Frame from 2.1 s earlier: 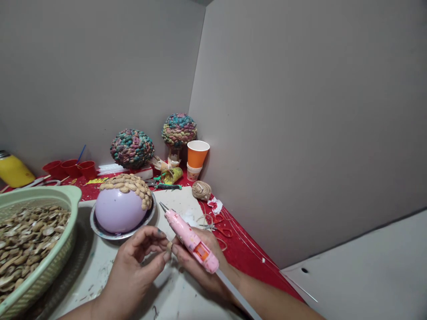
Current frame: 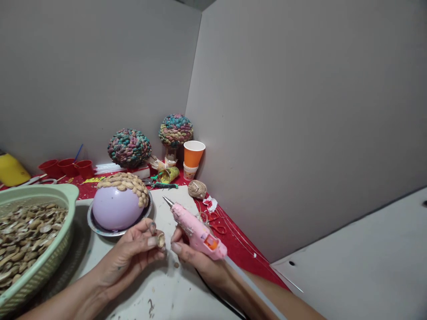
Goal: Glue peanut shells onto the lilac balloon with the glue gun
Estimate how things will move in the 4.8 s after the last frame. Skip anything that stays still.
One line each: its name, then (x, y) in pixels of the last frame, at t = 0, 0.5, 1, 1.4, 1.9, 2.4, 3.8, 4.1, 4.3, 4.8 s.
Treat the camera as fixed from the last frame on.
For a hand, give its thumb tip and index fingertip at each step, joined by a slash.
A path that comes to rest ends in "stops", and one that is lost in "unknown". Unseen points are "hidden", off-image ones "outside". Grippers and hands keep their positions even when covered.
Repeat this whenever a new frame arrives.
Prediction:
pink hot glue gun: (197, 233) (194, 244) (191, 255) (184, 281) (206, 248) (202, 243) (187, 236) (178, 242) (172, 245) (171, 255)
peanut shell: (161, 240) (165, 243) (166, 246) (158, 248) (158, 234) (161, 244) (133, 253) (126, 247) (127, 245) (123, 235)
left hand: (160, 241)/(154, 234) (166, 244)/(165, 232) (167, 246)/(167, 232) (165, 244)/(157, 244) (158, 235)/(152, 227) (160, 244)/(157, 236) (133, 252)/(123, 245) (128, 248)/(117, 246) (126, 248)/(116, 249) (123, 238)/(112, 238)

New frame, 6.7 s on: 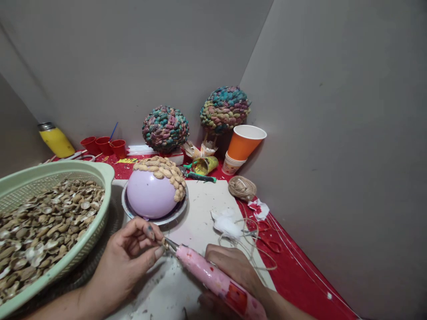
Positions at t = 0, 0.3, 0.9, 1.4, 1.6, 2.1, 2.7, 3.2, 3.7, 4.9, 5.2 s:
right hand: (205, 297)/(212, 285) (204, 295)/(215, 287) (203, 296)/(216, 286) (203, 293)/(215, 287) (204, 293)/(217, 289) (202, 294)/(216, 289) (200, 295)/(219, 289) (199, 287)/(219, 290) (200, 288)/(221, 292) (200, 298)/(219, 292) (200, 296)/(217, 292)

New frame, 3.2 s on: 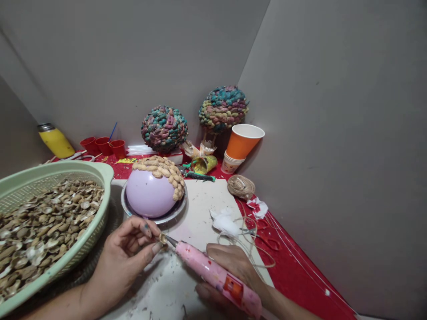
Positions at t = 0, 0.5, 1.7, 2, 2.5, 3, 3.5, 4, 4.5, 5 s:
pink hot glue gun: (217, 276) (217, 276) (216, 281) (216, 282) (215, 283) (213, 273) (203, 220) (204, 231) stops
peanut shell: (163, 238) (164, 240) (164, 241) (163, 239) (162, 236) (157, 231) (139, 246) (100, 238) hidden hidden
left hand: (161, 243)/(150, 239) (161, 244)/(150, 240) (161, 245)/(151, 243) (160, 243)/(151, 241) (157, 242)/(147, 239) (152, 237)/(138, 235) (134, 251)/(112, 253) (91, 256)/(66, 253) (155, 185)/(161, 192) (162, 188)/(168, 191)
right hand: (198, 284)/(217, 287) (198, 285)/(220, 288) (199, 294)/(218, 289) (199, 292)/(216, 289) (192, 291)/(215, 287) (192, 277)/(210, 282) (207, 233)/(212, 226) (202, 194)/(196, 187) (162, 159)/(153, 155) (163, 160)/(153, 156)

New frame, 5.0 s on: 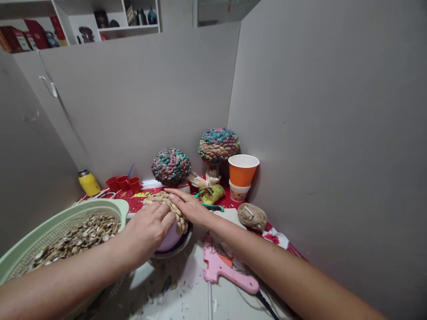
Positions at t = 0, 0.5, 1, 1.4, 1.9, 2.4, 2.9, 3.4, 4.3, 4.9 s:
pink hot glue gun: (222, 268) (222, 268) (222, 268) (222, 268) (222, 268) (222, 268) (222, 268) (222, 268) (222, 268) (211, 256)
lilac balloon partly covered in shells: (167, 226) (167, 225) (162, 224) (163, 226) (162, 227) (161, 227) (161, 227) (161, 227) (161, 225) (157, 223)
left hand: (168, 220)/(174, 223) (169, 220)/(175, 221) (161, 195)/(162, 186) (165, 198)/(166, 190) (165, 199)/(168, 192) (165, 199)/(168, 192) (165, 199)/(168, 192) (165, 200)/(168, 193) (156, 191)/(159, 186) outside/(181, 308)
right hand: (170, 195)/(163, 191) (169, 196)/(163, 191) (170, 196)/(165, 190) (178, 209)/(175, 208) (171, 220)/(170, 223) (171, 220)/(167, 225) (178, 223)/(172, 221) (169, 222)/(164, 223) (194, 234)/(196, 237) (221, 273)/(221, 266)

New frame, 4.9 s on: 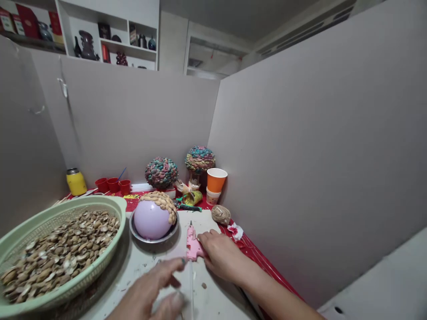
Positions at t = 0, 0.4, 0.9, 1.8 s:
pink hot glue gun: (193, 244) (192, 243) (195, 242) (220, 202)
left hand: (173, 292)/(182, 260) (182, 288)/(190, 270) (182, 273)/(186, 266) (172, 286)/(184, 281)
right hand: (202, 251)/(202, 247) (204, 253)/(197, 244) (209, 253)/(204, 247) (215, 209)/(210, 209)

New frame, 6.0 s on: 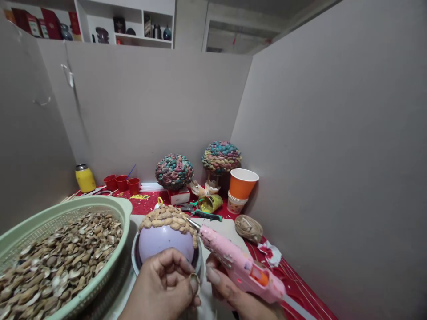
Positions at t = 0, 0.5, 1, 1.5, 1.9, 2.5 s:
pink hot glue gun: (239, 264) (236, 269) (233, 273) (238, 270) (236, 266) (235, 277)
peanut shell: (195, 279) (205, 279) (203, 278) (211, 288) (205, 283) (204, 282)
left hand: (206, 278)/(191, 277) (208, 284)/(202, 280) (209, 287)/(198, 279) (212, 291)/(203, 282) (215, 285)/(203, 280) (213, 284)/(198, 281)
right hand: (208, 270)/(211, 279) (209, 268)/(213, 282) (208, 278)/(220, 289) (212, 280)/(225, 300) (220, 279)/(215, 299) (206, 284)/(212, 290)

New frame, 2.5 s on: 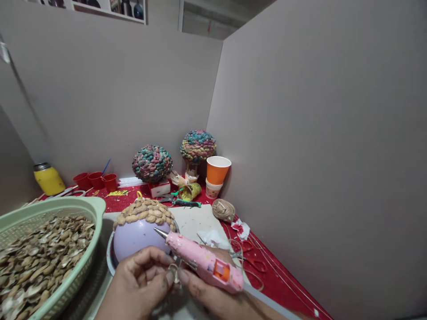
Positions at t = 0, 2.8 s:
pink hot glue gun: (204, 261) (207, 248)
right hand: (175, 275)/(183, 278) (186, 258)/(191, 287)

